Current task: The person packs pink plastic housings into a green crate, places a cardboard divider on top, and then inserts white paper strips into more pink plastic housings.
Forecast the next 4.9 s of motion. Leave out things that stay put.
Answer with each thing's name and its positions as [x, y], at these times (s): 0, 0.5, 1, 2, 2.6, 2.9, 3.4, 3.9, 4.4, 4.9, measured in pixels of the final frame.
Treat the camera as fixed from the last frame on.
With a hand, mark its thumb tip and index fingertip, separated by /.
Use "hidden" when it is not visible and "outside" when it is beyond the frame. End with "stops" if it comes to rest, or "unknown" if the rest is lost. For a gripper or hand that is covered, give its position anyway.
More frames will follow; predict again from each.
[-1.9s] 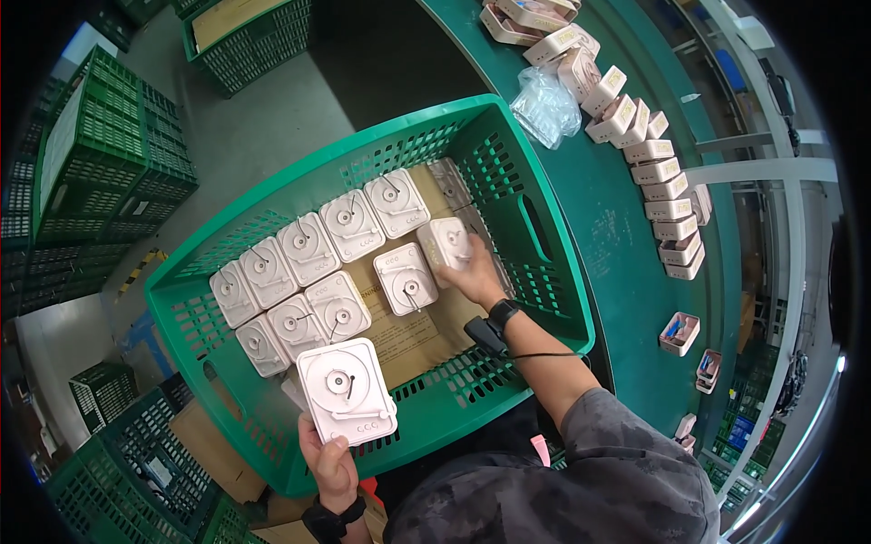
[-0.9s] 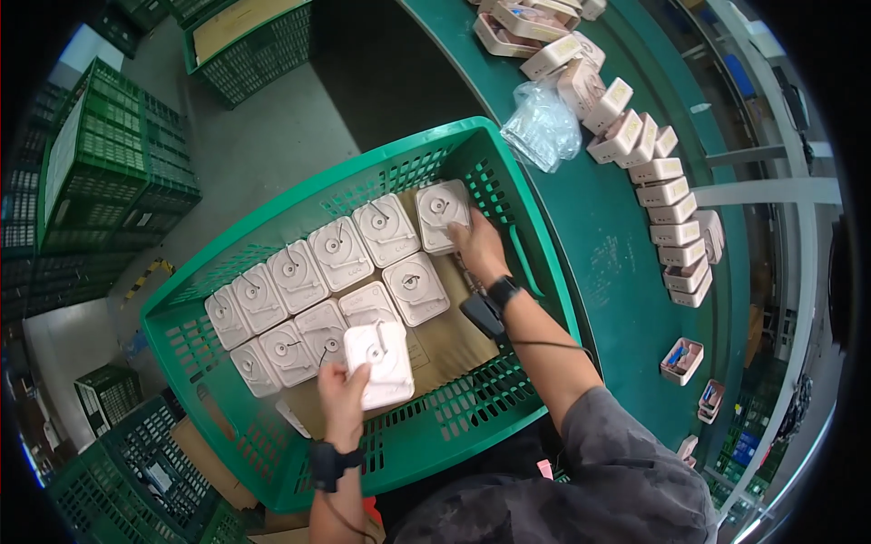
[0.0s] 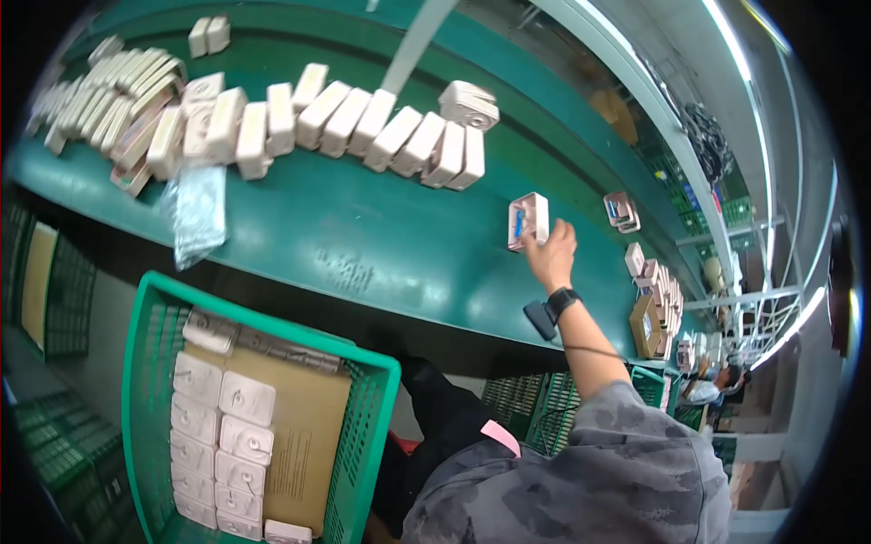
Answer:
pink plastic housing: [528, 220] [498, 185] [505, 197] [292, 426] [286, 510] [291, 515] [288, 502] [285, 518] stops
pink plastic housing: [467, 158] [467, 158] [460, 154] [287, 498] outside outside outside [293, 474] [302, 447] hidden
pink plastic housing: [444, 154] [444, 154] [438, 144] [329, 515] outside outside outside [297, 514] [302, 480] [291, 487]
left hand: [264, 518]/[264, 515] [436, 269]/[413, 238] [462, 185]/[447, 152] [312, 520]/[300, 511] outside outside outside [311, 517]/[295, 518] [310, 490]/[307, 487] [304, 408]/[288, 400]
right hand: [525, 234]/[549, 226] [490, 194]/[504, 193] [495, 223]/[507, 219] [324, 448]/[313, 400] [302, 522]/[295, 482] [311, 530]/[296, 484] [305, 515]/[290, 475] [291, 464]/[294, 456] [305, 434]/[306, 424] [419, 140]/[425, 160]

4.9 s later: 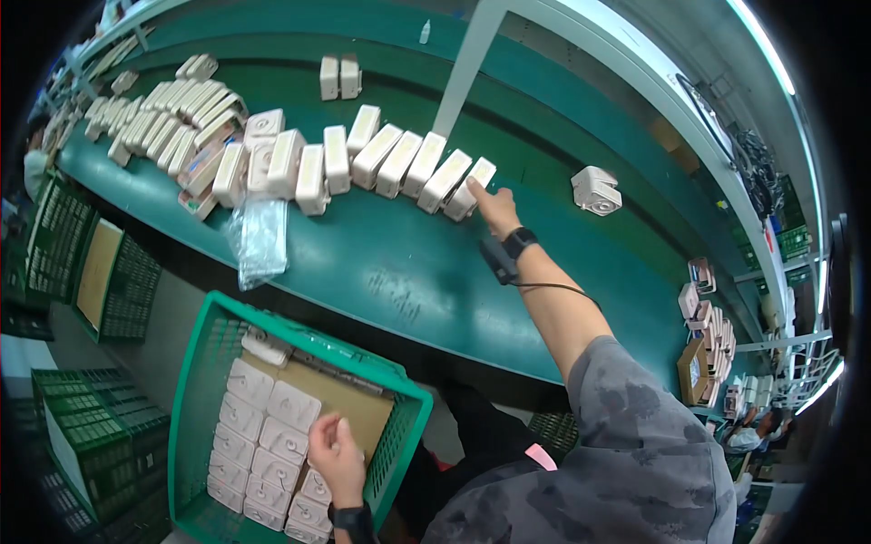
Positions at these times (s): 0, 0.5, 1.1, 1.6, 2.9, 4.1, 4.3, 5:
pink plastic housing: [470, 189] [523, 250] [496, 252] [299, 377] hidden [303, 369] stops
pink plastic housing: [444, 181] [444, 181] [382, 343] [351, 429] hidden [338, 425] stops
pink plastic housing: [423, 165] [423, 165] [423, 165] [423, 165] [470, 200] [337, 445] [330, 441] [350, 388]
pink plastic housing: [397, 163] [397, 163] [397, 163] [397, 163] [433, 165] [310, 471] [302, 473] [291, 488]
pink plastic housing: [376, 155] [376, 155] [376, 155] [376, 155] [392, 161] [284, 496] [280, 494] [321, 484]
left hand: [344, 423]/[330, 414] [448, 218]/[426, 186] [384, 388]/[361, 375] [367, 442]/[366, 436] [430, 189]/[393, 159] [312, 493]/[305, 495] [316, 485]/[302, 495] [295, 514]/[300, 496]
right hand: [473, 183]/[480, 201] [515, 260]/[525, 255] [496, 279]/[510, 261] [312, 402]/[315, 367] [468, 201]/[479, 201] [326, 443]/[331, 437] [324, 448]/[331, 429] [357, 408]/[363, 372]

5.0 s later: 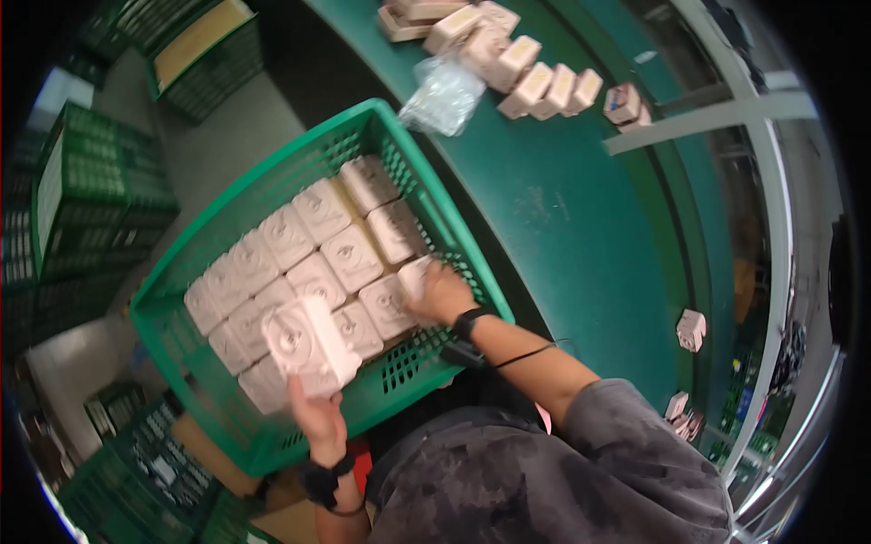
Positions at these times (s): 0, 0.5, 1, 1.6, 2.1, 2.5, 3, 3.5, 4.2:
pink plastic housing: [302, 344] [371, 277] [577, 179] [557, 141] stops
pink plastic housing: [338, 356] [355, 256] [534, 194] [495, 153] hidden hidden hidden hidden hidden
pair of pink housing shells: [683, 427] [683, 427] [683, 427] [683, 427] [683, 427] [683, 427] hidden hidden [663, 477]
left hand: [289, 375]/[303, 358] [360, 303]/[355, 287] [530, 199]/[523, 207] [484, 153]/[464, 156] [661, 328]/[657, 318] [686, 345]/[695, 329] [672, 355]/[682, 334] [680, 353]/[683, 343] [675, 358]/[686, 346]
right hand: [410, 301]/[435, 272] [434, 286]/[437, 265] [585, 177]/[578, 182] [565, 282]/[571, 276] [682, 492]/[675, 494] [686, 488]/[680, 493] [684, 435]/[685, 440] [687, 431]/[683, 433] [661, 476]/[663, 481]

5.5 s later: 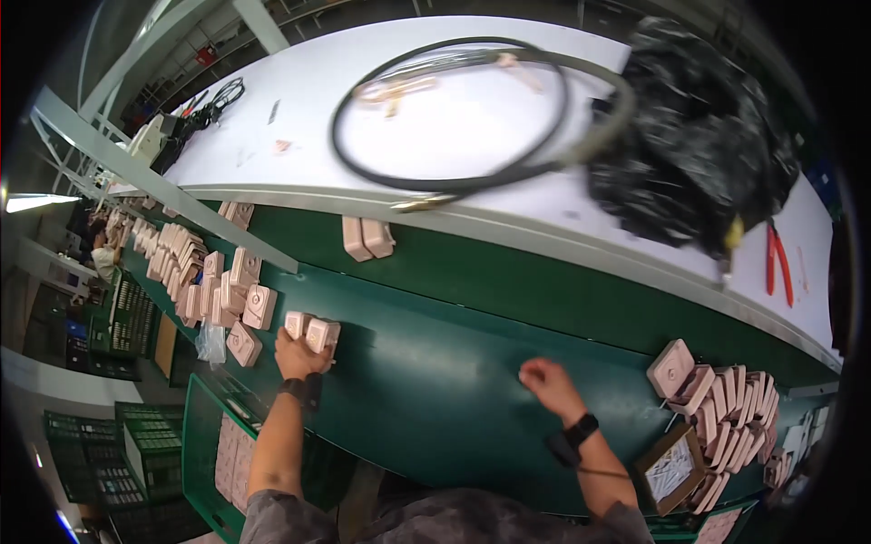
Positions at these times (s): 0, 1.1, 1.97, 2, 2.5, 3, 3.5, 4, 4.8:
pair of pink housing shells: [312, 330] [268, 293] [268, 293] [268, 293] [268, 293] [268, 293] [268, 293] [268, 293] hidden
pair of pink housing shells: [367, 237] [353, 288] [292, 309] [292, 309] [292, 309] [292, 309] [292, 309] [292, 309] hidden
cardboard divider sheet: hidden hidden outside outside outside outside [223, 476] [242, 461] hidden
left hand: [326, 349]/[306, 332] [298, 396]/[291, 394] outside outside outside outside [258, 505]/[242, 489] [289, 486]/[283, 481] [445, 454]/[440, 447]
right hand: [517, 376]/[520, 370] [348, 299]/[372, 280] [305, 422]/[309, 417] [304, 441]/[308, 436] [317, 538]/[319, 534] outside [231, 443]/[237, 440] [257, 451]/[262, 438] outside

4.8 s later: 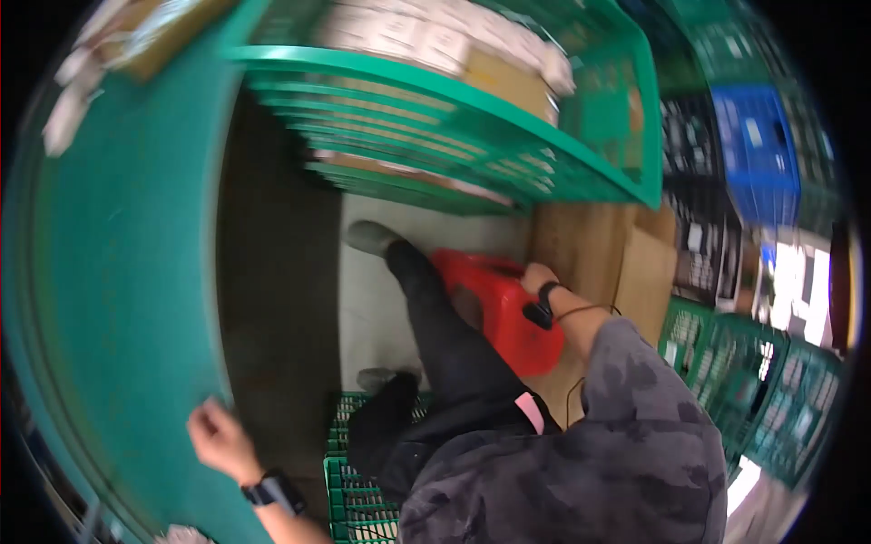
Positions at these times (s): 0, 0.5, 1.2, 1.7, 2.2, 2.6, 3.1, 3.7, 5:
red plastic stool: [506, 310] [508, 311] [440, 271] [362, 262] hidden hidden hidden hidden hidden
cardboard box of paper strips: [163, 30] [163, 30] [163, 30] [163, 30] [169, 0] [122, 124] [107, 180] stops
bunch of white paper strips: hidden hidden hidden hidden hidden hidden hidden [124, 204] [90, 370]
left hand: [208, 402]/[207, 407] [205, 403]/[211, 417] [255, 419]/[252, 428] [253, 418]/[246, 429] [216, 396]/[217, 410] [208, 389]/[211, 404] [212, 392]/[214, 407] [169, 376]/[169, 380] [112, 375]/[90, 358]
right hand: [523, 271]/[526, 271] [481, 296]/[483, 280] [381, 275]/[387, 276] [330, 239]/[336, 242] [180, 16]/[176, 10] [125, 177]/[124, 175] [134, 194]/[124, 180] [138, 206]/[134, 188] [89, 378]/[93, 361]

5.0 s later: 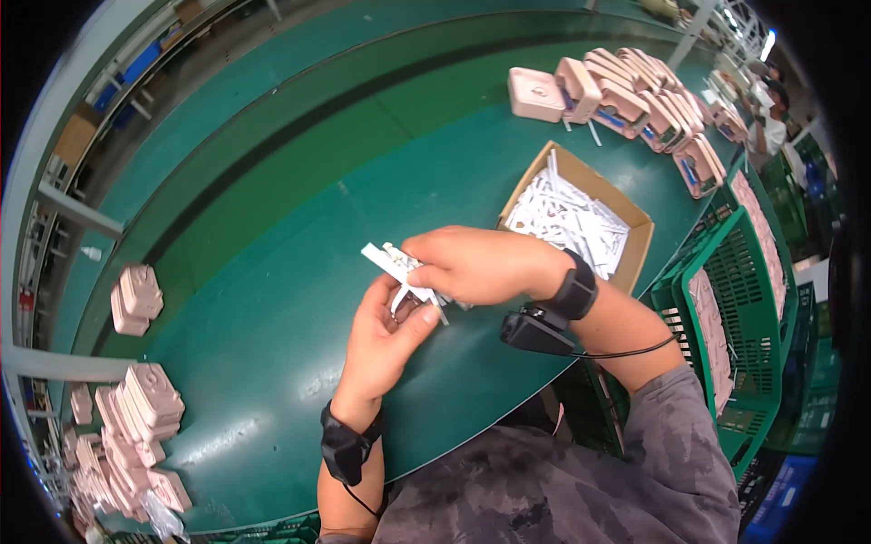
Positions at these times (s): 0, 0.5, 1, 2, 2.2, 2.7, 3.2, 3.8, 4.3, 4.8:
bunch of white paper strips: [406, 273] [341, 326] [330, 335] [139, 417] [152, 434] [154, 377] [189, 292] [246, 389] [237, 488] [335, 395]
pink housing front cover: [128, 311] [128, 311] [128, 311] [128, 311] [128, 311] [128, 311] [184, 254] [227, 339] [230, 430] [230, 430]
pink housing shell with blue battery: [142, 290] [142, 290] [142, 290] [142, 290] [142, 290] [159, 253] [215, 256] [276, 274] [370, 372] [364, 374]
left hand: [437, 317]/[402, 261] [355, 309]/[357, 297] [319, 318]/[328, 311] [143, 413]/[138, 429] [150, 429]/[155, 440] [160, 367]/[152, 369] [199, 278]/[184, 277] [253, 367]/[245, 371] [217, 468]/[237, 475] [353, 395]/[377, 406]
right hand: [411, 282]/[418, 276] [341, 308]/[346, 296] [415, 364]/[408, 337] [574, 190]/[574, 171] [293, 298]/[287, 277] [172, 278]/[179, 231] [233, 266]/[244, 239] [306, 307]/[319, 269] [406, 419]/[386, 400] [365, 370]/[354, 358]

